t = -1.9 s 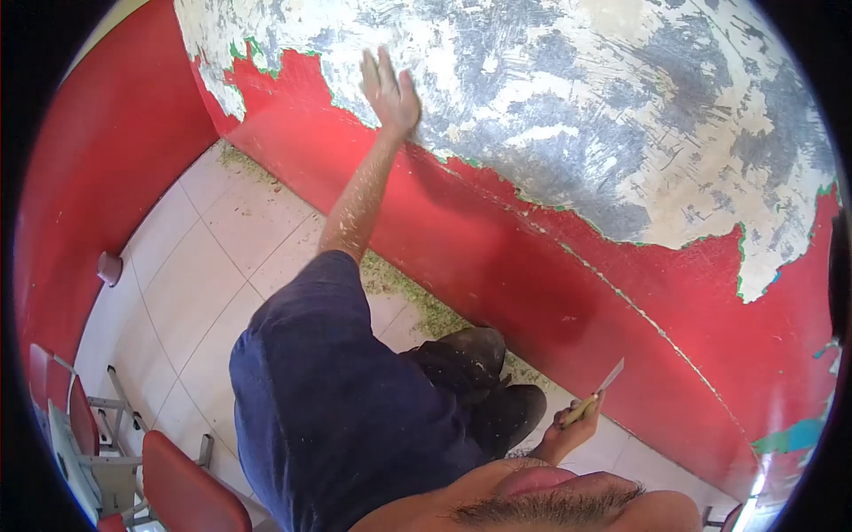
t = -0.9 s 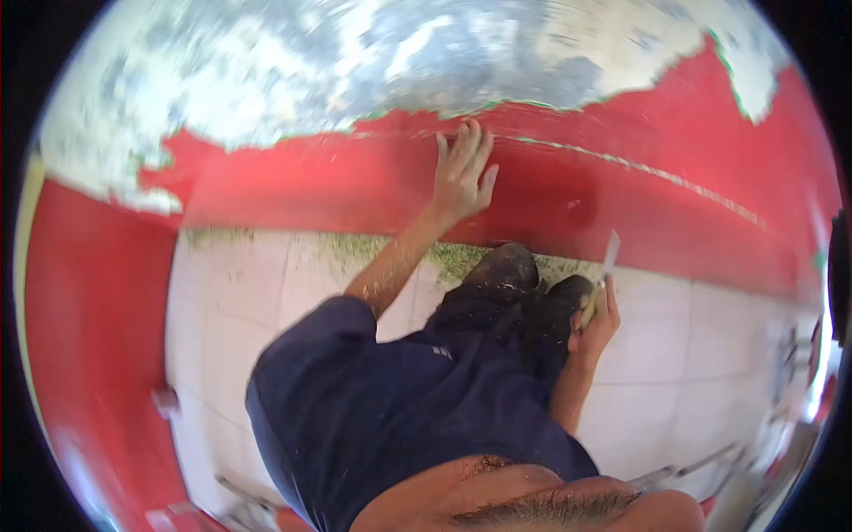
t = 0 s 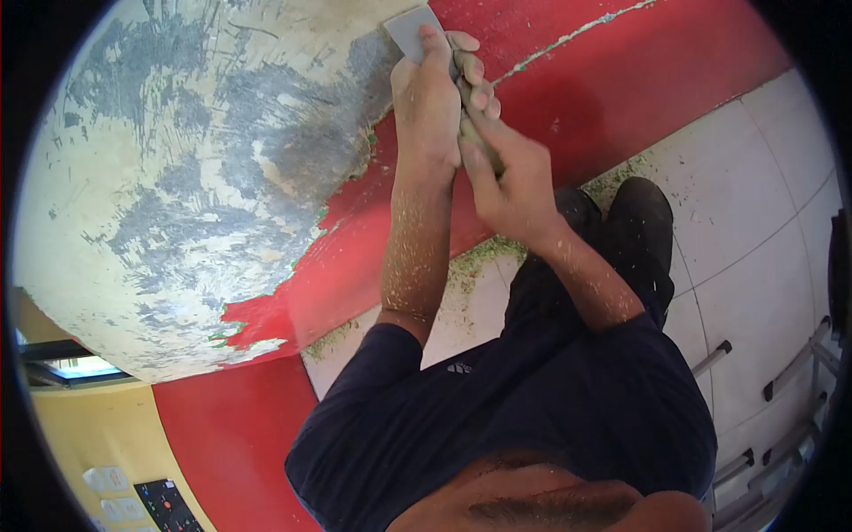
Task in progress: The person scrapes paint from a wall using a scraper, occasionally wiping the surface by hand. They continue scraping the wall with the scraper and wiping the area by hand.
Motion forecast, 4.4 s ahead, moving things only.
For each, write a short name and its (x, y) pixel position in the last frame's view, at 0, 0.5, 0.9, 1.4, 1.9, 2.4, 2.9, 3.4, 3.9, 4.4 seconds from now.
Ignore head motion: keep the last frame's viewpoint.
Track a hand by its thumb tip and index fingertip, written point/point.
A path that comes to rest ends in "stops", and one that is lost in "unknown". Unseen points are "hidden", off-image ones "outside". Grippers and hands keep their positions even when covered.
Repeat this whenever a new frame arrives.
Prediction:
metal scraper with wooden handle: (453, 82) (466, 55) (453, 51) (464, 42) (459, 25) (467, 51) (470, 42) (472, 27) (462, 38) (462, 25)
left hand: (427, 25)/(472, 47) (444, 11)/(478, 30) (434, 1)/(468, 23) outside/(468, 9) outside/(473, 4) outside/(479, 18) outside/(478, 5) outside outside/(473, 5) outside
right hand: (472, 130)/(466, 116) (486, 108)/(480, 81) (492, 106)/(475, 79) (499, 104)/(480, 79) (489, 93)/(470, 64) (496, 95)/(485, 55) (498, 90)/(494, 90) (501, 75)/(498, 77) (490, 91)/(496, 98) (492, 67)/(493, 69)

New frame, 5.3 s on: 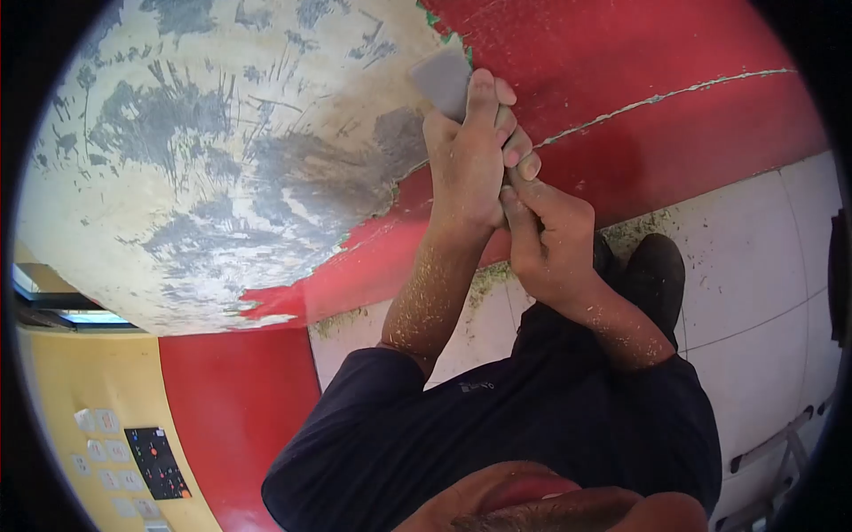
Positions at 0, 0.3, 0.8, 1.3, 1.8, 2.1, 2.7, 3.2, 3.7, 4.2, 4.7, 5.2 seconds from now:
metal scraper with wooden handle: (489, 140) (488, 139) (480, 134) (485, 144) (488, 151) (486, 145) (551, 203) (696, 191) (671, 251) (543, 203) (491, 162) (492, 129)
left hand: (480, 72)/(504, 96) (477, 69)/(504, 99) (467, 59)/(495, 98) (476, 68)/(506, 106) (487, 75)/(508, 110) (475, 69)/(504, 106) (493, 143)/(521, 151) (594, 227)/(600, 198) (578, 36)/outside (484, 137)/(557, 122) (455, 88)/(500, 92) (451, 53)/(494, 80)
right hand: (509, 203)/(511, 207) (507, 204)/(501, 189) (504, 200)/(494, 185) (503, 198)/(501, 199) (501, 196)/(500, 193) (504, 193)/(502, 190) (571, 225)/(564, 186) (702, 217)/(706, 181) (669, 272)/(684, 237) (552, 240)/(556, 187) (509, 194)/(502, 152) (505, 181)/(497, 145)

